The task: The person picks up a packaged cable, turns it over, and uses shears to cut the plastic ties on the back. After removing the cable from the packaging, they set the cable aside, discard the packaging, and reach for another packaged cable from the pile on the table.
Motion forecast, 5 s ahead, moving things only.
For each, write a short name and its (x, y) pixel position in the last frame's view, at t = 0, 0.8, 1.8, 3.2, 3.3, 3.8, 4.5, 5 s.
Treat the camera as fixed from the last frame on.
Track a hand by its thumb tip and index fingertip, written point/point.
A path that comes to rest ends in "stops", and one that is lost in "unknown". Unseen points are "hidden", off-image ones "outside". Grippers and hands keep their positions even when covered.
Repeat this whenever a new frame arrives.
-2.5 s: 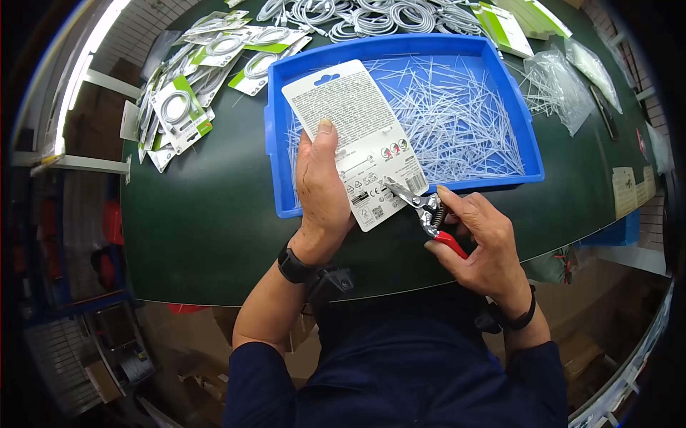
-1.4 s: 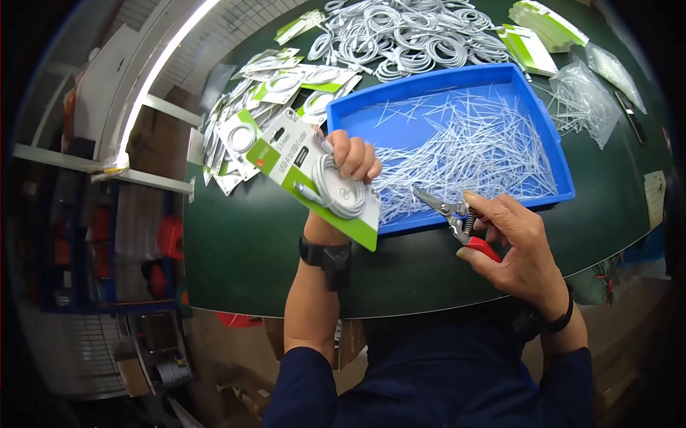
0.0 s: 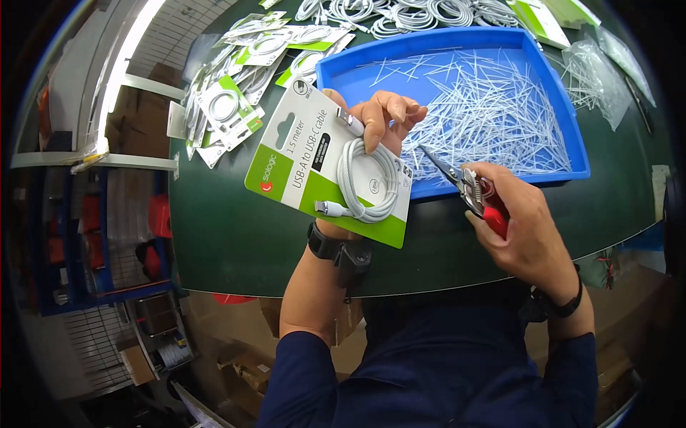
red-handled shears: (472, 193) (449, 179) (478, 123) (501, 110) (504, 115) (466, 148) (472, 173) (486, 191)
white cable on green-and-white card: (330, 166) (365, 173) (295, 187) hidden hidden hidden hidden hidden
white cable on green-and-white card: (229, 110) (229, 110) (229, 110) (210, 103) (196, 105) (360, 138) (408, 146) (431, 159)
left hand: (330, 97)/(365, 141) (352, 121)/(392, 113) (296, 146)/(339, 182) (235, 105)/(213, 102) (223, 112)/(204, 107) (318, 102)/(341, 88) (383, 125)/(397, 105) (409, 126)/(418, 111)
right hand: (469, 214)/(470, 166) (413, 199)/(426, 174) (435, 147)/(441, 130) (490, 138)/(489, 100) (492, 144)/(489, 98) (469, 191)/(474, 118) (474, 206)/(490, 146) (484, 222)/(497, 165)

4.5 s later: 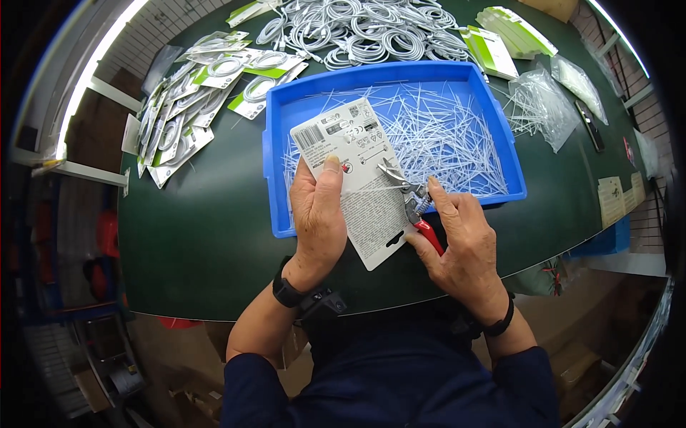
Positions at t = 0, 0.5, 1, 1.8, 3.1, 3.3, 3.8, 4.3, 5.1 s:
red-handled shears: (415, 203) (428, 219) (411, 230) (410, 228) (433, 193) (441, 193) (402, 227) (370, 227) (448, 183)
white cable on green-and-white card: (355, 180) (376, 191) (375, 189) (383, 188) (403, 198) (396, 196) (283, 216) (295, 219) (354, 227)
left hand: (332, 160)/(347, 140) (356, 161)/(366, 145) (353, 163)/(360, 145) (361, 163)/(371, 143) (389, 170)/(399, 146) (377, 165)/(389, 147) (282, 150)/(309, 177) (300, 156)/(327, 184) (377, 161)/(402, 186)
right hand: (417, 233)/(433, 179) (426, 247)/(439, 195) (419, 263)/(423, 207) (417, 259)/(424, 203) (434, 224)/(450, 171) (444, 226)/(457, 170) (420, 269)/(412, 189) (389, 275)/(384, 199) (430, 221)/(444, 161)

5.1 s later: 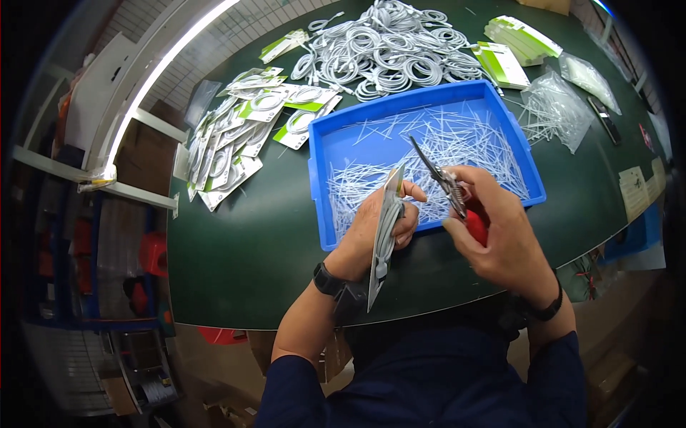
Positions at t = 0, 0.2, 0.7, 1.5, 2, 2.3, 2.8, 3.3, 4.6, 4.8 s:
red-handled shears: (452, 193) (443, 183) (474, 188) (456, 166) (467, 151) (477, 139) (466, 143) (435, 189) (446, 228) (440, 228)
white cable on green-and-white card: (385, 235) (402, 239) (405, 261) (224, 357) hidden hidden hidden hidden hidden hidden
white cable on green-and-white card: (300, 124) (300, 124) (300, 124) (300, 124) (300, 124) (299, 122) (268, 138) (340, 168) (407, 194) (412, 194)
left hand: (400, 181)/(422, 200) (411, 173)/(442, 194) (395, 196)/(423, 219) (196, 358)/(211, 350) (205, 246)/(192, 234) (298, 145)/(290, 115) (277, 152)/(264, 139) (315, 158)/(323, 141) (393, 177)/(407, 167) (395, 178)/(410, 166)
right hand: (442, 225)/(446, 176) (424, 205)/(434, 170) (432, 237)/(436, 211) (445, 188)/(449, 157) (451, 174)/(461, 142) (464, 155)/(466, 143) (460, 163)/(463, 130) (441, 223)/(442, 168) (452, 257)/(456, 205) (451, 258)/(451, 204)

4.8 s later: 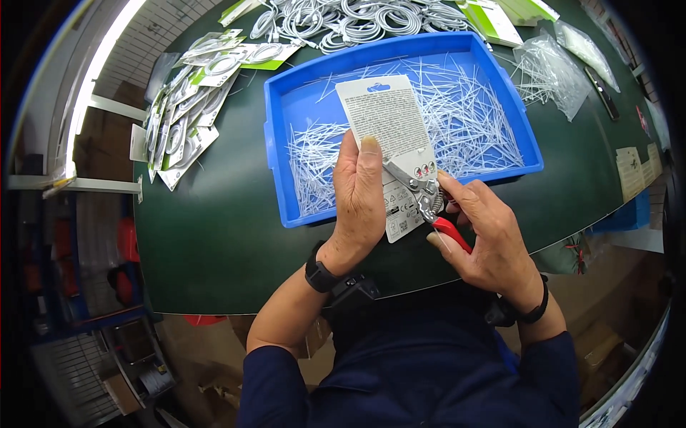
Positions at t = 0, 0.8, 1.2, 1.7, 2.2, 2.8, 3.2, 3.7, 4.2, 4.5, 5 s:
red-handled shears: (428, 200) (446, 204) (427, 208) (430, 210) (434, 210) (386, 216) (349, 220) (360, 214) (382, 185) (382, 219) (372, 254)
white cable on green-and-white card: (391, 155) (358, 143) (356, 143) (362, 143) (363, 140) (251, 175) (238, 179) (260, 179) (290, 187) (303, 195) (302, 199)
left hand: (368, 137)/(389, 121) (324, 124)/(347, 109) (318, 127)/(337, 113) (328, 121)/(346, 107) (338, 120)/(352, 106) (225, 123)/(249, 153) (217, 112)/(244, 166) (239, 119)/(269, 170) (278, 130)/(295, 171) (289, 139)/(306, 181) (270, 158)/(307, 199)
right hand: (441, 236)/(442, 170) (453, 237)/(455, 180) (441, 241)/(439, 182) (438, 240)/(441, 183) (438, 239)/(446, 187) (404, 254)/(391, 185) (383, 257)/(350, 193) (400, 237)/(363, 187) (357, 216)/(361, 183) (346, 217)/(352, 191) (341, 236)/(347, 225)

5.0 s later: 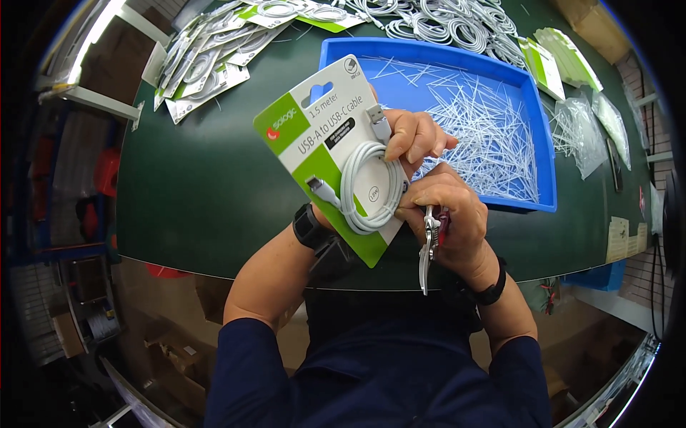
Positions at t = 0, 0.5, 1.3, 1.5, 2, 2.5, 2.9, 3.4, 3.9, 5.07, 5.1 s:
red-handled shears: (431, 233) (437, 240) (445, 176) (460, 175) (501, 225) (540, 156) (501, 128) (486, 137) (499, 136) (478, 159) (483, 160)
white cable on green-and-white card: (337, 160) (328, 175) (388, 228) (399, 256) (444, 350) (282, 307) (179, 323) hidden hidden hidden hidden
white cable on green-and-white card: (154, 64) (154, 64) (154, 64) (154, 64) (154, 64) (154, 64) (154, 64) (154, 64) (154, 64) (369, 103) (383, 105)
left hand: (364, 98)/(384, 156) (345, 95)/(379, 186) (371, 131)/(396, 177) (383, 176)/(395, 194) (449, 363)/(427, 268) (178, 229)/(306, 204) (98, 276)/(194, 263) (133, 310)/(148, 309) (138, 99)/(126, 94) (357, 75)/(372, 61) (369, 76)/(382, 63)
right hand: (394, 208)/(421, 196) (396, 218)/(418, 204) (395, 194)/(414, 178) (402, 206)/(419, 189) (435, 248)/(448, 224) (500, 161)/(509, 150) (453, 156)/(460, 141) (466, 167)/(469, 131) (483, 158)/(483, 117) (480, 206)/(501, 138) (479, 205)/(502, 138)

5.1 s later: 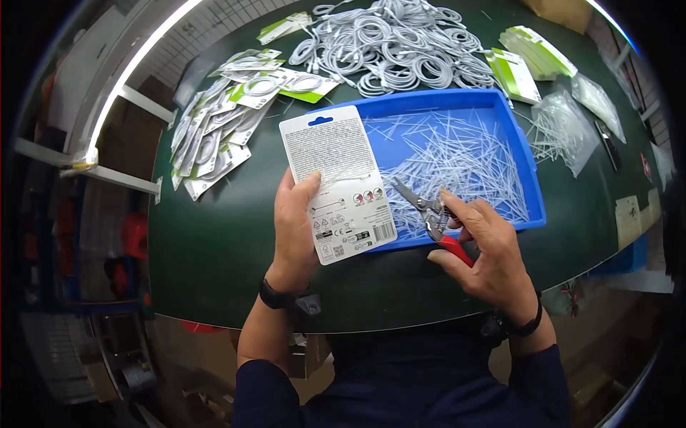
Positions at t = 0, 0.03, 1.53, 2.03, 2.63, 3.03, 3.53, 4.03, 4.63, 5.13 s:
red-handled shears: (432, 217) (437, 217) (437, 247) (444, 247) (441, 260) (437, 258) (434, 256) (465, 232) (417, 258) (389, 266)
white cable on green-and-white card: (339, 184) (351, 184) (413, 211) (411, 209) (385, 200) (380, 202) (378, 202) (394, 143) (288, 208) (279, 217)
left hand: (314, 176)/(328, 153) (323, 176)/(336, 153) (396, 194)/(405, 177) (394, 189)/(405, 174) (356, 182)/(370, 168) (351, 183)/(365, 169) (350, 181)/(364, 168) (365, 166)/(364, 139) (281, 149)/(300, 186) (274, 148)/(304, 203)
right hand: (441, 257)/(450, 192) (440, 257)/(450, 193) (444, 277)/(447, 227) (450, 274)/(453, 227) (444, 288)/(448, 239) (444, 285)/(445, 237) (439, 281)/(441, 237) (462, 265)/(470, 212) (433, 292)/(424, 233) (413, 294)/(394, 242)

